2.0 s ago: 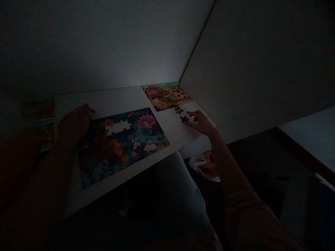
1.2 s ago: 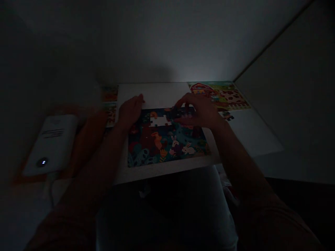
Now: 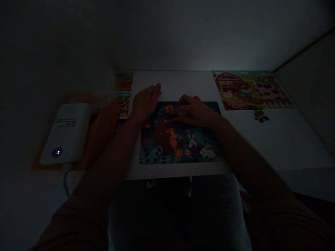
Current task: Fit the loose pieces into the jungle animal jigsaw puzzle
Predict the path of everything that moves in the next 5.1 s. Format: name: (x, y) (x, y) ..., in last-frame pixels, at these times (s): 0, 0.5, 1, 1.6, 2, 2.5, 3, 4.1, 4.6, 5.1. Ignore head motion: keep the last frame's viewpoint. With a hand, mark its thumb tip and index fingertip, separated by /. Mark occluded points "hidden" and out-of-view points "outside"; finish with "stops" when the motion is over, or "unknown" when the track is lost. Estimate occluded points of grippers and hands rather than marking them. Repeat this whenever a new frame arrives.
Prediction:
dark jigsaw piece: (261, 116) (261, 116) (267, 116) (268, 114) (259, 117) (185, 114) (184, 114) (183, 115) hidden hidden
jungle animal jigsaw puzzle: (181, 132) (181, 132) (181, 132) (181, 132) (181, 132) (181, 132) (181, 132) (181, 132) (185, 132) (181, 112)
left hand: (160, 83)/(160, 94) (159, 83)/(160, 94) (157, 85)/(158, 92) (158, 84)/(158, 93) (158, 84)/(159, 94) (158, 84)/(160, 94) (159, 84)/(159, 94) (158, 85)/(159, 95) (174, 110)/(170, 107) (173, 126)/(161, 108)
right hand: (173, 119)/(169, 114) (184, 102)/(179, 96) (254, 120)/(261, 113) (253, 119)/(261, 114) (250, 115)/(251, 108) (182, 112)/(186, 107) (180, 112)/(183, 108) (181, 113)/(184, 104) (211, 135)/(207, 123) (205, 126)/(205, 112)

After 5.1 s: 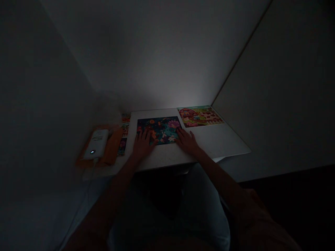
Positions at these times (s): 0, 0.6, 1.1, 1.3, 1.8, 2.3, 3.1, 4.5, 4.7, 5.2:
jungle animal jigsaw puzzle: (160, 131) (159, 119) stops
left hand: (156, 140)/(149, 131) (155, 126)/(150, 120) (151, 135)/(144, 126) (148, 137)/(141, 130) (149, 137)/(138, 130) (151, 138)/(139, 129) (151, 138)/(140, 129) (152, 138)/(144, 130) stops
right hand: (176, 139)/(176, 130) (172, 124)/(173, 118) (175, 129)/(175, 122) (178, 134)/(178, 128) (177, 133)/(178, 127) (176, 134)/(178, 127) (176, 135)/(178, 127) (176, 136)/(176, 127) stops

